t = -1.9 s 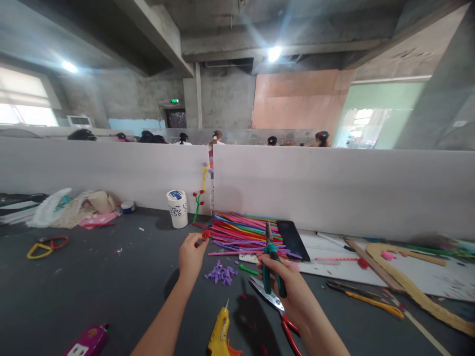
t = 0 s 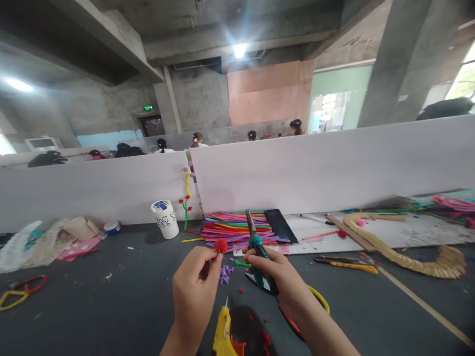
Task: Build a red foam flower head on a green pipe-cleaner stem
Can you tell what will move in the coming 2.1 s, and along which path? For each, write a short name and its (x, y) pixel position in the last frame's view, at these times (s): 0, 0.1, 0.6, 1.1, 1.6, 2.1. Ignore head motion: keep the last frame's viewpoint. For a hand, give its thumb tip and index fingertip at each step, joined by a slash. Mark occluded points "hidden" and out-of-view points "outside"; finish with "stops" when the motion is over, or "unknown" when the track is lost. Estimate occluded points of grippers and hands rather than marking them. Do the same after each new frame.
red flower head on green stem: (221, 246) (223, 254) (241, 275) (241, 275) (212, 250) (191, 275)
teal and black handled cutters: (256, 244) (259, 244) (266, 257) (265, 255) (265, 261) (282, 314)
left hand: (218, 257)/(220, 266) (216, 263)/(223, 268) (229, 280)/(242, 277) (228, 279)/(238, 273) (214, 256)/(215, 255) (193, 280)/(195, 274)
right hand: (247, 255)/(246, 258) (246, 260)/(245, 260) (249, 279)/(249, 278) (250, 277)/(249, 276) (259, 273)/(259, 281) (278, 329)/(285, 335)

